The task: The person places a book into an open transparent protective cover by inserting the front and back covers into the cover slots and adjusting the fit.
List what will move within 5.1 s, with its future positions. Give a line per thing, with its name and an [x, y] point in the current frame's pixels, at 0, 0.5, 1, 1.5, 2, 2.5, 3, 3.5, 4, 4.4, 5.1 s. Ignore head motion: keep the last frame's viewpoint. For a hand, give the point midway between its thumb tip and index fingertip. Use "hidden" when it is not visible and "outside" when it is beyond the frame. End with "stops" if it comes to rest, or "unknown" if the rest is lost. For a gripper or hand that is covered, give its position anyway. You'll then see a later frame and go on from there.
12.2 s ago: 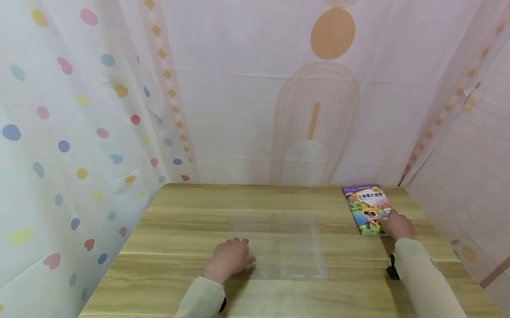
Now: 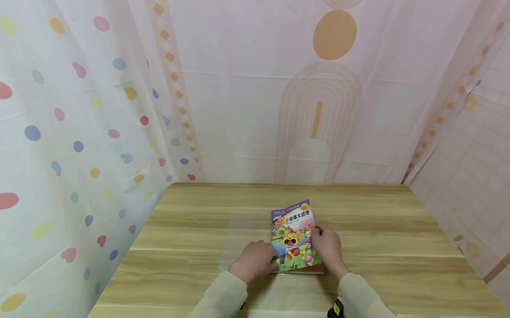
left hand: [262, 265] [263, 261] [271, 239] [271, 226] [270, 224] [262, 234] [257, 241] [245, 239] [242, 244] stops
right hand: [301, 226] [298, 219] [286, 215] [276, 214] [269, 223] [269, 225] [263, 233] [261, 235] [261, 237] [258, 237] [257, 239]

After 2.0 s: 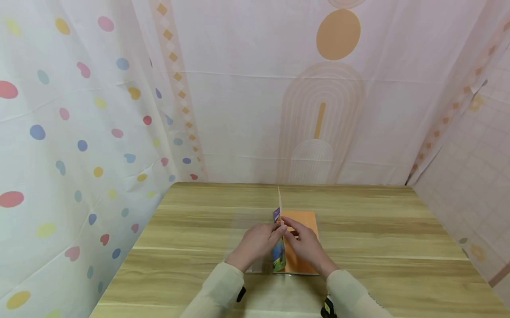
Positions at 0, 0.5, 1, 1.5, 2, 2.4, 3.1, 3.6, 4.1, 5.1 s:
left hand: [272, 224] [264, 235] [259, 241] [246, 239] [244, 244] [242, 244] [243, 244] [242, 243] [243, 243] [239, 234]
right hand: [270, 223] [271, 225] [264, 233] [263, 235] [263, 237] [260, 237] [259, 239] [258, 240] [258, 241] [255, 244]

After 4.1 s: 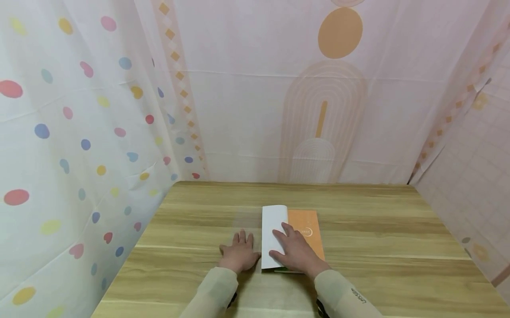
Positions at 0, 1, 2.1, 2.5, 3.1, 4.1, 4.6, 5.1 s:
right hand: [260, 240] [257, 243] [253, 243] [253, 243] [253, 243] [251, 244] [259, 235] [261, 235]

